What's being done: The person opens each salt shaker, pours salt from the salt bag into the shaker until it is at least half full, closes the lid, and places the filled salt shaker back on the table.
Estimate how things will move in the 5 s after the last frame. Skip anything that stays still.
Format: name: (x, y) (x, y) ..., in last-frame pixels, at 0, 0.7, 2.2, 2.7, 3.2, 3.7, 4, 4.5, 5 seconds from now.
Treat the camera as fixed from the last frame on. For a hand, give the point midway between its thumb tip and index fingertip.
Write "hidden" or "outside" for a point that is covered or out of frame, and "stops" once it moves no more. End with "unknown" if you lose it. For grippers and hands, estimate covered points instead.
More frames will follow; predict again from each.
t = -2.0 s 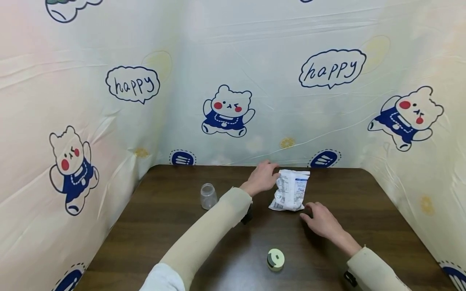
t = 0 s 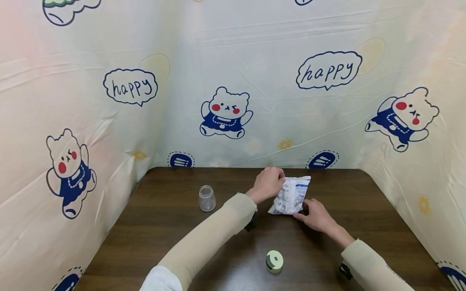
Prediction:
white and blue salt bag: (290, 196) (291, 200) (290, 203) (289, 201) (285, 198) (281, 194) (279, 191) (278, 183) (278, 179)
left hand: (279, 180) (283, 187) (283, 189) (281, 186) (276, 182) (271, 178) (270, 175) (270, 166) (269, 162)
right hand: (290, 211) (289, 212) (288, 212) (286, 210) (281, 209) (277, 206) (275, 204) (269, 206) (259, 193)

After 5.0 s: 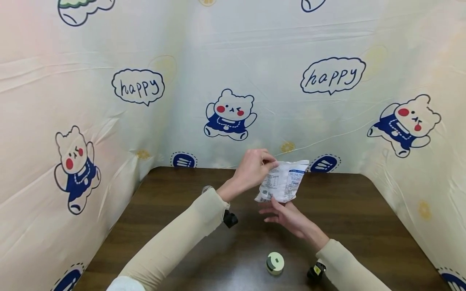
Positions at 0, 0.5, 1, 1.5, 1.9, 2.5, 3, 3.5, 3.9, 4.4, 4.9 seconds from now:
white and blue salt bag: (281, 181) (274, 178) (267, 178) (261, 176) (257, 174) (249, 170) (242, 171) (238, 174) (235, 175) (233, 175) (231, 175)
left hand: (272, 164) (261, 162) (251, 163) (243, 164) (236, 164) (224, 163) (216, 168) (211, 172) (207, 174) (204, 177) (203, 178)
right hand: (262, 194) (257, 192) (251, 193) (249, 191) (246, 189) (240, 185) (235, 186) (233, 188) (232, 187) stops

